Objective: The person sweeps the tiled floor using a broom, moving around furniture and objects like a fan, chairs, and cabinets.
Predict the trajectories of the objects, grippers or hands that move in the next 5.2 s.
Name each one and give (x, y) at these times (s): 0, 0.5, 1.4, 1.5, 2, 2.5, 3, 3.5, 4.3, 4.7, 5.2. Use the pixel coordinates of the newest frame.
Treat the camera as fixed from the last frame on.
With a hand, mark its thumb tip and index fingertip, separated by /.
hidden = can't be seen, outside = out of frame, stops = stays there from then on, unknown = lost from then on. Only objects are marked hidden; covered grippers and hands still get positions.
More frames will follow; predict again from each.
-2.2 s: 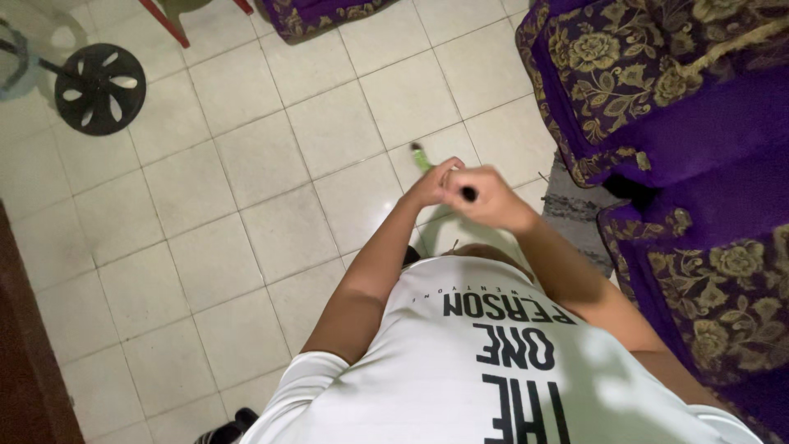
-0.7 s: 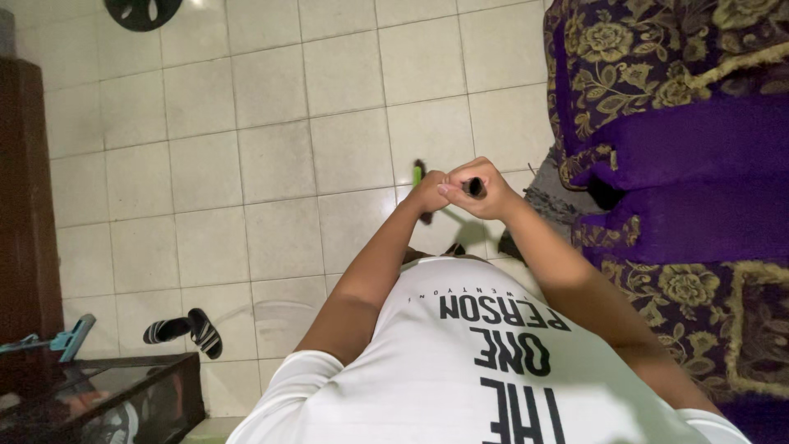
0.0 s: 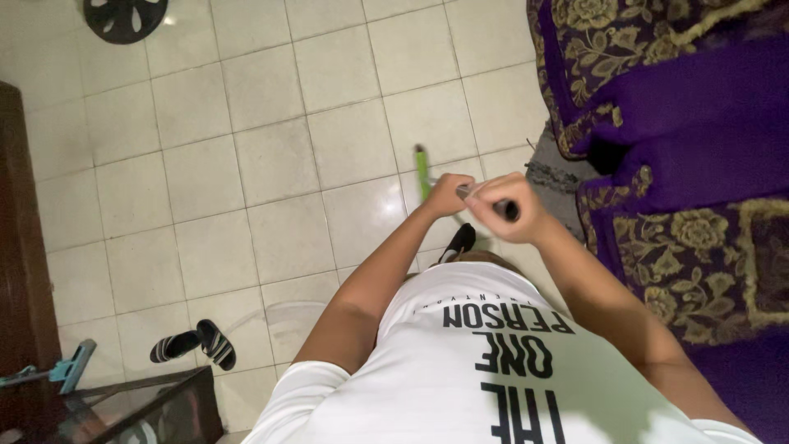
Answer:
green broom with gray handle: (424, 176) (445, 227) (461, 264) (516, 258) (516, 288) (407, 329) (495, 326) (311, 385) (371, 330) (281, 320) (396, 225)
left hand: (477, 197)/(467, 196) (460, 258)/(461, 252) (512, 267)/(509, 262) (544, 276)/(540, 271) (553, 295)/(542, 290) (483, 296)/(474, 301) (499, 331)/(494, 328) (395, 355)/(392, 356) (425, 334)/(420, 330) (370, 291)/(363, 296) (440, 249)/(443, 240)
right hand: (473, 200)/(486, 217) (414, 291)/(438, 294) (543, 308)/(553, 323) (552, 321)/(567, 338) (588, 337)/(606, 345) (537, 339)/(550, 352) outside/(498, 442) (411, 409)/(432, 421) (366, 406)/(386, 415) (373, 324)/(388, 336) (394, 277)/(423, 288)

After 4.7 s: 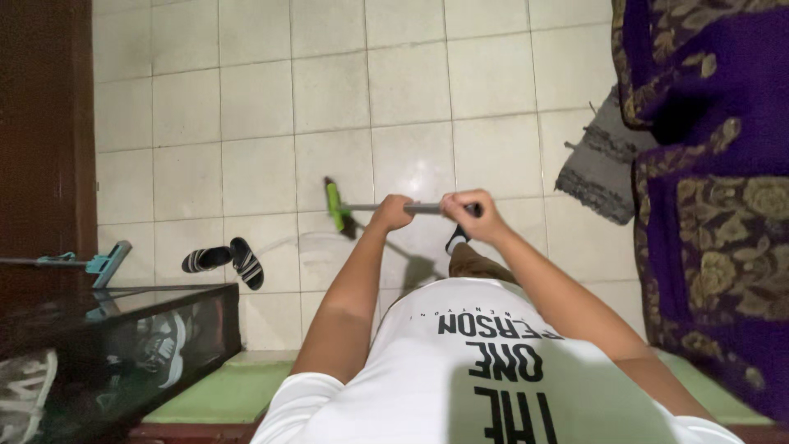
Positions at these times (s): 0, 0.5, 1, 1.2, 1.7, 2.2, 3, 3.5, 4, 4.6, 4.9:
green broom with gray handle: (340, 207) (476, 112) (442, 108) (418, 108) (366, 72) outside outside outside outside outside outside
left hand: (423, 202)/(413, 210) (503, 163)/(506, 155) (483, 128)/(474, 132) (467, 120)/(459, 125) (438, 90)/(430, 100) (489, 48)/(481, 55) (407, 34)/(407, 41) outside outside outside outside
right hand: (446, 202)/(458, 218) (496, 125)/(524, 138) (495, 71)/(510, 88) (493, 57)/(509, 79) (470, 13)/(484, 38) outside outside outside outside outside outside

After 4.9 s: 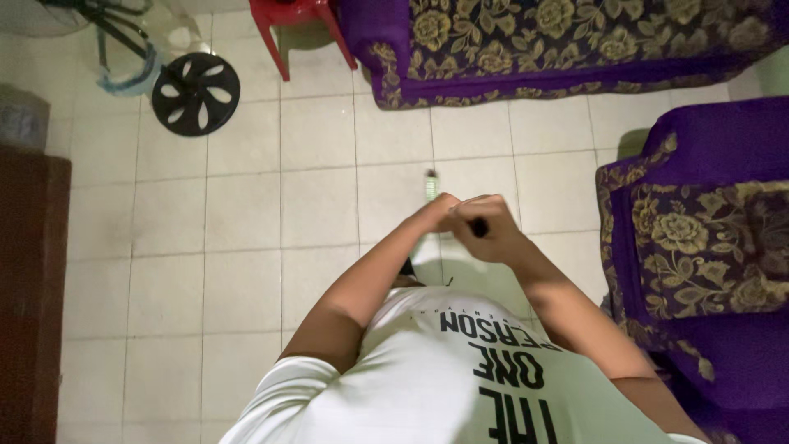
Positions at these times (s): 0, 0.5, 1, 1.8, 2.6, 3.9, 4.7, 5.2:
green broom with gray handle: (432, 190) (368, 178) (367, 148) (372, 102) (451, 56) (263, 20) (230, 28) (295, 39)
left hand: (463, 224)/(460, 221) (427, 195)/(415, 200) (423, 173)/(421, 174) (426, 126)/(422, 130) (477, 74)/(479, 78) (327, 58)/(324, 60) (288, 53)/(285, 62) (346, 86)/(350, 86)
right hand: (451, 220)/(464, 228) (424, 170)/(437, 188) (422, 137)/(436, 157) (439, 65)/(450, 81) (440, 9)/(448, 23) outside (250, 12)/(265, 29) (271, 29)/(281, 42)

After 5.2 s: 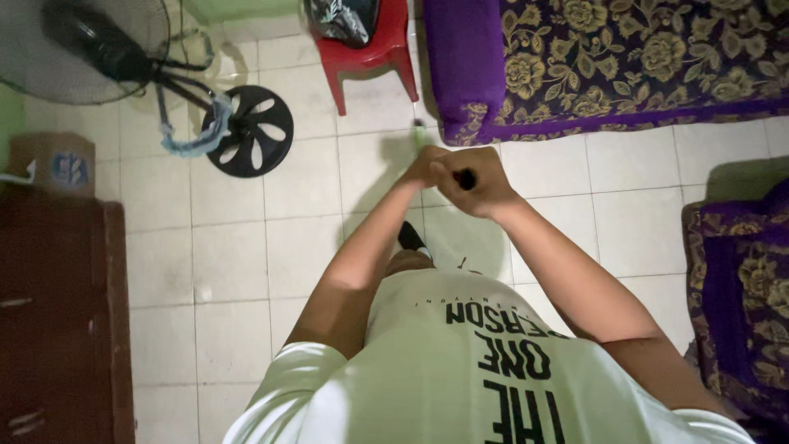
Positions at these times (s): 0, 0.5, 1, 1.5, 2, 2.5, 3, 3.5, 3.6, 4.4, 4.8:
green broom with gray handle: (422, 139) (375, 224) (379, 245) (355, 281) (320, 312) (370, 311) (318, 332) (469, 396) (430, 398) (403, 430) outside
left hand: (455, 166)/(458, 165) (422, 215)/(414, 221) (435, 230)/(433, 230) (415, 264)/(406, 264) (376, 285)/(386, 292) (408, 316)/(411, 311) (388, 312)/(383, 315) (471, 390)/(476, 384) (465, 387)/(464, 384) (457, 387)/(450, 387) (435, 419)/(424, 422)
right hand: (436, 168)/(444, 180) (427, 216)/(444, 235) (422, 267)/(443, 284) (382, 289)/(409, 297) (357, 347)/(376, 365) (348, 378)/(370, 379) (383, 384)/(404, 396) outside outside outside outside

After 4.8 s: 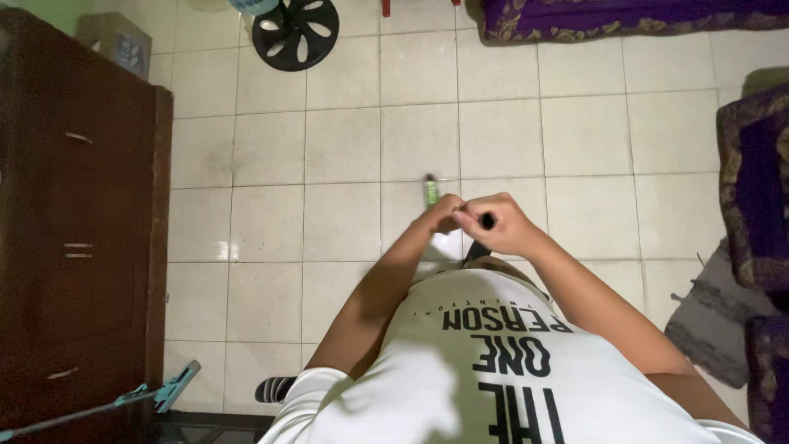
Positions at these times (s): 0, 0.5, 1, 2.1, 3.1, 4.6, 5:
green broom with gray handle: (432, 195) (365, 231) (454, 254) (369, 334) (370, 383) outside outside
left hand: (472, 218)/(461, 224) (441, 235)/(438, 239) (466, 263)/(473, 266) (440, 315)/(436, 315) (430, 353)/(422, 355) (437, 433)/(423, 433) outside
right hand: (458, 216)/(478, 229) (457, 248)/(481, 268) (430, 295)/(457, 304) (497, 362)/(504, 382) (437, 413)/(454, 428) outside outside

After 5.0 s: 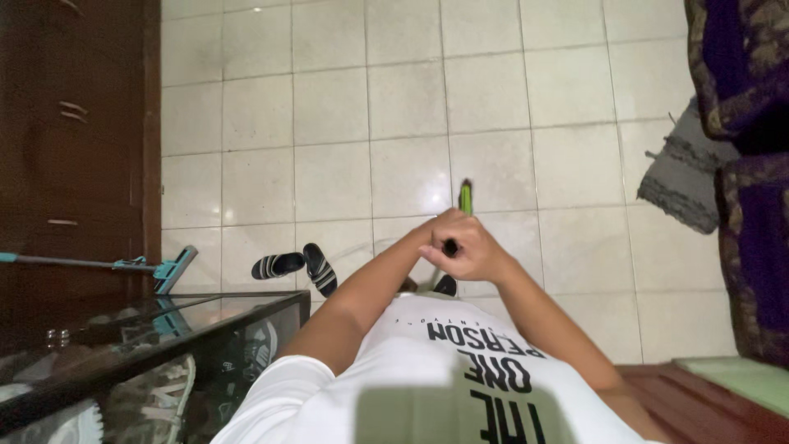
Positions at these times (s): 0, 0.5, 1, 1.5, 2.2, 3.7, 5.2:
green broom with gray handle: (466, 201) (363, 193) (261, 187) (278, 150) (226, 121) (179, 50) outside
left hand: (472, 237)/(468, 238) (408, 213)/(404, 216) (330, 201)/(328, 202) (355, 181)/(351, 185) (309, 143)/(307, 146) (283, 78)/(279, 83) outside
right hand: (423, 249)/(447, 254) (391, 213)/(404, 224) (301, 187)/(319, 202) (266, 161)/(285, 182) (279, 102)/(296, 120) outside/(259, 18) outside

